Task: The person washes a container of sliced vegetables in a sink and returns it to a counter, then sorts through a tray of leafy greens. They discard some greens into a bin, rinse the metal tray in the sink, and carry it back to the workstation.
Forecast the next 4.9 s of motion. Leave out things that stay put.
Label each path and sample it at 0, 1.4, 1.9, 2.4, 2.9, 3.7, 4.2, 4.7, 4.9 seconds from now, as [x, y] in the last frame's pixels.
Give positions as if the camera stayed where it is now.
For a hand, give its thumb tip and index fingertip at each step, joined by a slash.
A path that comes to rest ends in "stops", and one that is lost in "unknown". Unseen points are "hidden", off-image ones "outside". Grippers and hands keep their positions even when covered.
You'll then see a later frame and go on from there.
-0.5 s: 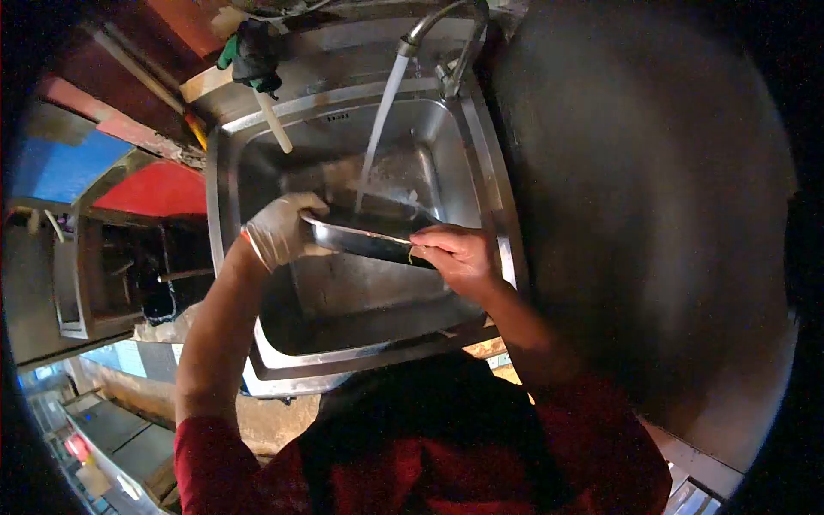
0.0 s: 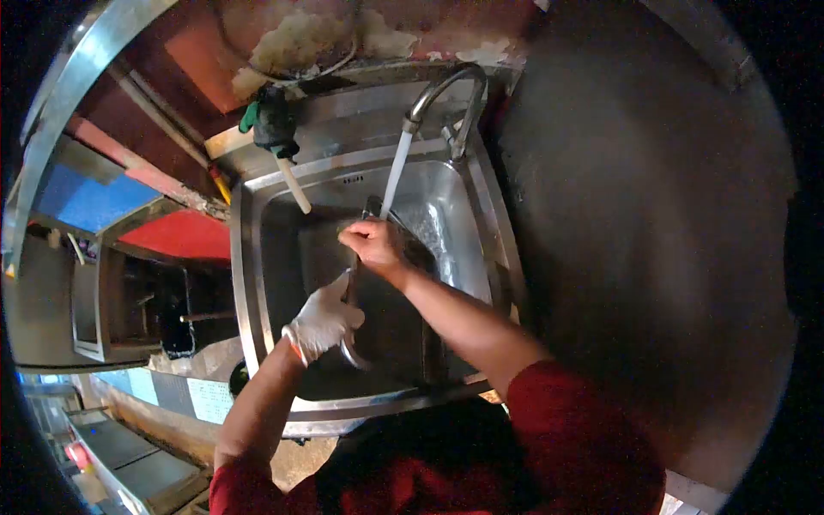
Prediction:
rectangular metal tray: [390, 299] [333, 393] [424, 511] outside [638, 496] [701, 426] [721, 386] [748, 367] [748, 351]
left hand: [358, 316]/[365, 285] [278, 423]/[271, 413] outside outside [637, 481]/[641, 477] [702, 413]/[703, 410] [734, 340]/[731, 348] [729, 327]/[724, 327] [727, 325]/[723, 326]
right hand: [345, 237]/[349, 236] [406, 378]/[412, 341] [490, 449]/[500, 426] outside outside [684, 453]/[686, 446] [716, 416]/[717, 411] [741, 382]/[742, 379] [742, 366]/[743, 364]

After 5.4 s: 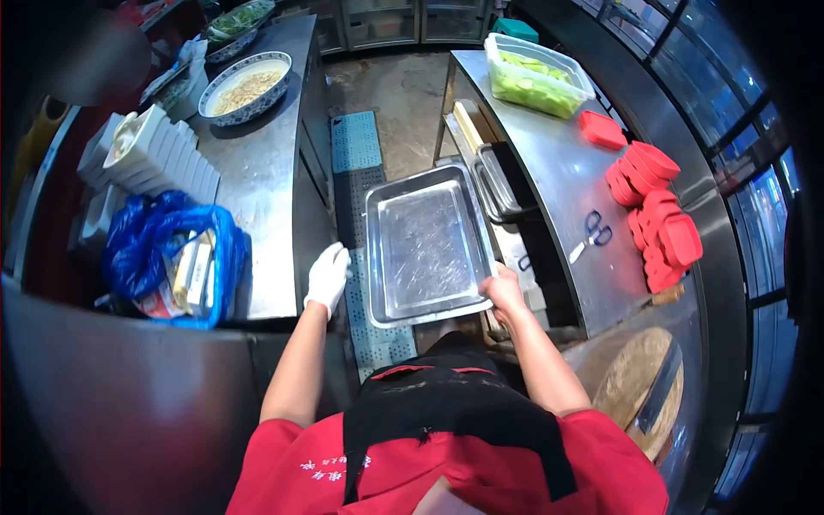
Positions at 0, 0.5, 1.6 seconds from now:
rectangular metal tray: [427, 245] [397, 103] [357, 13]
left hand: [344, 251]/[345, 248] [336, 71]/[337, 90] outside/[240, 6]
right hand: [482, 287]/[475, 269] [460, 130]/[454, 118] [387, 12]/[385, 12]

